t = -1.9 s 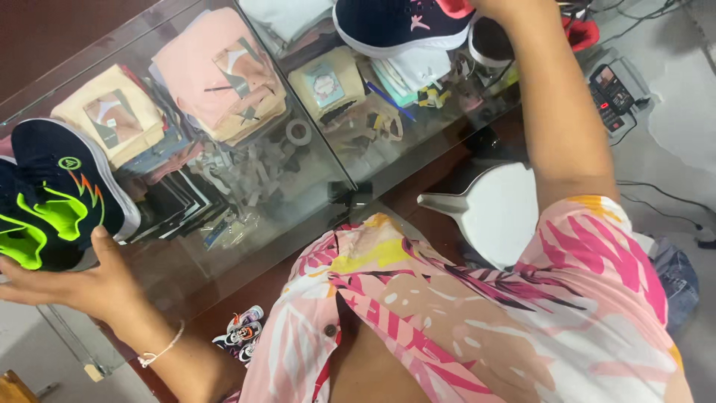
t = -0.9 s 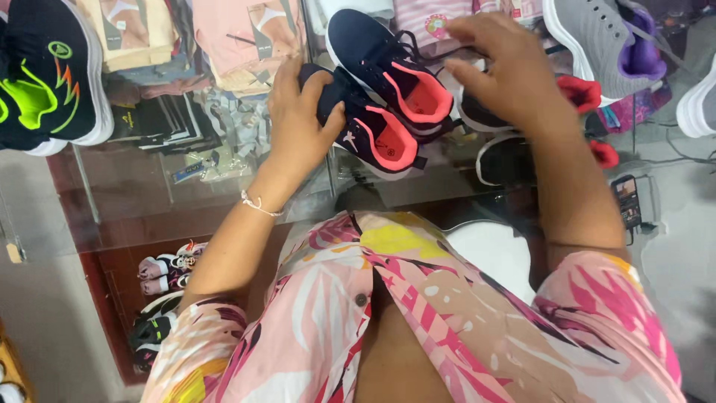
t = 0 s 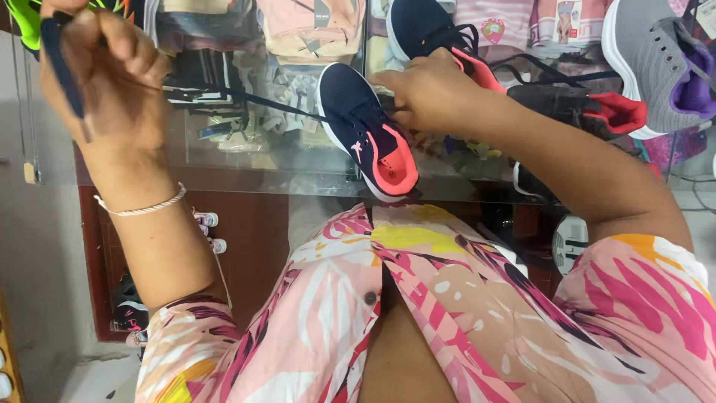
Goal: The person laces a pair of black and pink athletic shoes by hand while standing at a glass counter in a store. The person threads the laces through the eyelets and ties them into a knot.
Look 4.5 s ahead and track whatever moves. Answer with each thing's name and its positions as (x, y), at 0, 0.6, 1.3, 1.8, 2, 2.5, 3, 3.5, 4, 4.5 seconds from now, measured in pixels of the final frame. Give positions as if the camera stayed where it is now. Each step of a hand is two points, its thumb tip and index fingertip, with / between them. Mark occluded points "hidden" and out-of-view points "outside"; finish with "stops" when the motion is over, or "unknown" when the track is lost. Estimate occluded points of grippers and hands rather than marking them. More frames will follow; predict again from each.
navy sneaker with pink lining: (367, 131) (356, 117) (297, 72) (343, 89) (354, 92) (338, 101) (326, 131) (328, 130) (329, 138) (329, 138)
navy sneaker with pink lining: (439, 45) (486, 58) (495, 46) (399, 88) (404, 103) (404, 103) (399, 120) (466, 81) (473, 109) (473, 109)
dark flat shoelace: (252, 100) (412, 106) (412, 106) (412, 106) (412, 106) (412, 106) (412, 106) (412, 106) (312, 101) (337, 94)
left hand: (102, 28)/(99, 14) (385, 179)/(386, 147) (299, 123)/(304, 85) (374, 149)/(400, 112) (376, 167)/(401, 141) (395, 180)/(397, 147) (359, 170)/(342, 103) (353, 165)/(347, 133) (281, 113)/(287, 100) (174, 37)/(182, 32)
right hand: (403, 114)/(377, 83) (494, 88)/(515, 50) (455, 92)/(484, 31) (389, 167)/(400, 102) (480, 171)/(515, 117) (540, 159)/(582, 126) (407, 175)/(411, 116) (443, 126)/(445, 98) (395, 119)/(385, 62) (473, 33)/(451, 27)

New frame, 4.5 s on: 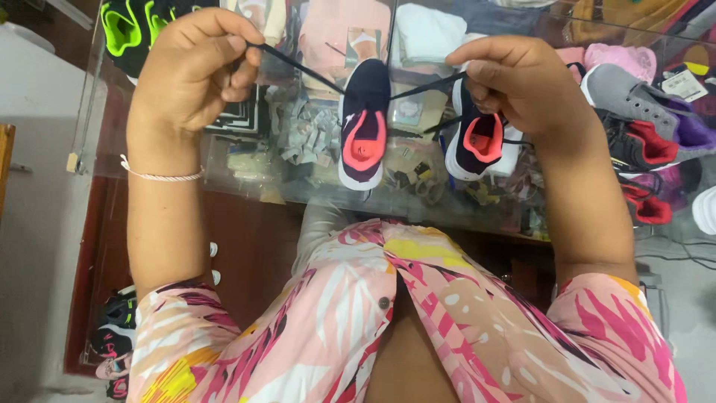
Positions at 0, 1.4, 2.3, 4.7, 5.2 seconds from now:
navy sneaker with pink lining: (365, 123) (365, 123) (338, 129) (374, 140) (374, 143)
dark flat shoelace: (364, 95) (358, 96) (283, 128) hidden hidden
left hand: (246, 41)/(254, 37) (222, 60)/(222, 61) (327, 152)/(334, 119) (349, 147)/(357, 134) (349, 149)/(356, 135)

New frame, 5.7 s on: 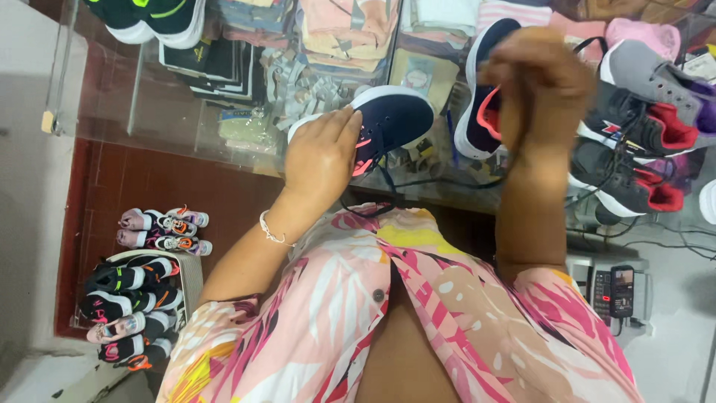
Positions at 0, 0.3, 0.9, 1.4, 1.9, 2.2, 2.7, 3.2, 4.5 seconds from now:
navy sneaker with pink lining: (369, 129) (365, 135) (365, 135) (368, 101) (369, 81) (348, 69) (367, 64) (368, 67) (381, 119)
dark flat shoelace: (436, 181) (405, 179) (401, 179) (361, 168) (364, 157) (395, 206) (360, 156) (367, 143) (475, 152)
left hand: (349, 134)/(358, 115) (349, 138)/(357, 117) (349, 139)/(360, 113) (334, 116)/(353, 90) (325, 105)/(337, 76) (302, 93)/(314, 55) (329, 98)/(349, 68) (319, 95)/(343, 65) (315, 150)/(334, 148)
right hand: (520, 52)/(520, 57) (386, 114)/(388, 112) (387, 122)/(375, 121) (353, 130)/(355, 118) (363, 138)/(370, 144) (500, 353)/(492, 350) (375, 109)/(385, 117) (376, 140)/(372, 135) (572, 179)/(578, 181)

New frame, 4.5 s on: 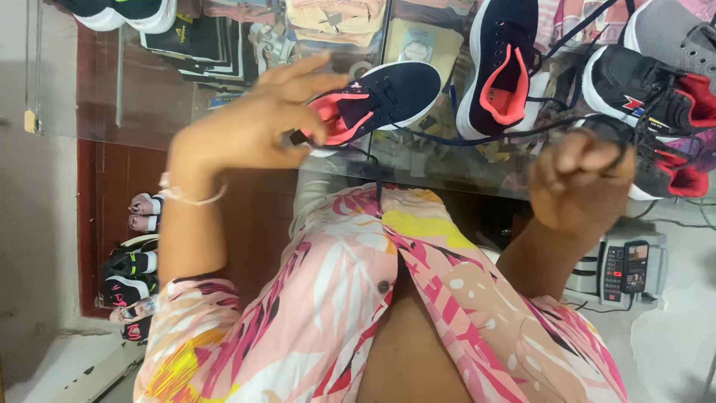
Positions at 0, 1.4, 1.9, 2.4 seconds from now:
dark flat shoelace: (475, 139) (388, 130) (294, 69) (291, 59)
left hand: (301, 141)/(321, 138) (357, 95)/(363, 97) outside/(188, 24) (249, 41)/outside
right hand: (584, 167)/(591, 170) (490, 173)/(465, 152) (408, 87)/(420, 50) (412, 90)/(429, 60)

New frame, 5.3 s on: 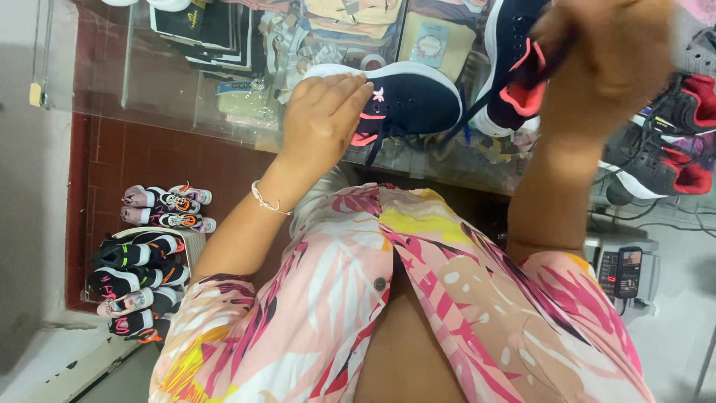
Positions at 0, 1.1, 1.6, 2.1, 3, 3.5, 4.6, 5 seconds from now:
navy sneaker with pink lining: (386, 104) (376, 93) (384, 66) (377, 33) (373, 62) (366, 60) stops
dark flat shoelace: (459, 127) (385, 131) (379, 141) (356, 167) (403, 117) (444, 93) (395, 71) (395, 69)
left hand: (361, 103)/(370, 86) (360, 80)/(383, 63) (352, 80)/(365, 59) (333, 49)/(345, 27) (334, 53)/(358, 45) (335, 67)/(362, 67) (357, 73)/(373, 61) (357, 72)/(367, 69)
right hand: (578, 17)/(546, 20) (407, 101)/(382, 72) (382, 88)/(379, 74) (381, 281)/(382, 278) (420, 168)/(409, 179) (499, 147)/(504, 143) (396, 77)/(410, 67) (395, 81)/(407, 69)

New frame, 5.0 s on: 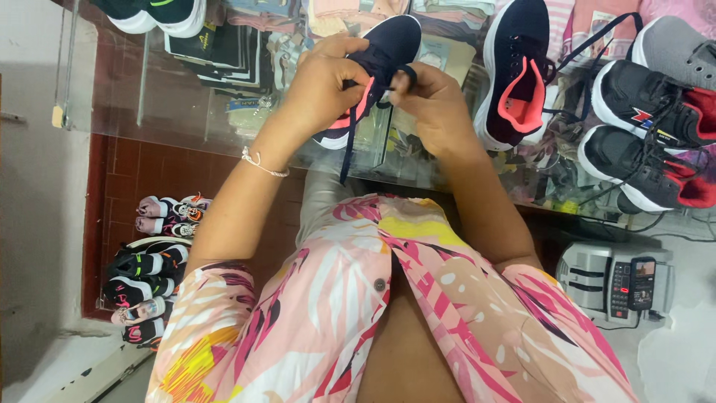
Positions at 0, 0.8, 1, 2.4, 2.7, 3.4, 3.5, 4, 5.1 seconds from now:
navy sneaker with pink lining: (367, 78) (363, 87) (364, 87) (388, 130) (387, 136) (389, 132) (387, 131) (377, 138) (385, 70)
dark flat shoelace: (394, 90) (325, 51) (285, 50) (376, 82) (396, 100) (443, 88) (448, 90) (401, 150) (379, 152)
left hand: (359, 91)/(368, 89) (266, 9)/(276, 5) outside (366, 99)/(360, 92) (368, 102)/(364, 97) (361, 118)/(356, 120) (360, 120)/(354, 123) (357, 128)/(355, 125) (352, 78)/(362, 66)
right hand: (394, 100)/(405, 90) (352, 146)/(355, 123) (349, 145)/(356, 124) (402, 87)/(385, 89) (418, 77)/(389, 77) (537, 30)/(549, 51) (536, 14)/(531, 49) (389, 104)/(379, 107) (367, 93)/(376, 91)

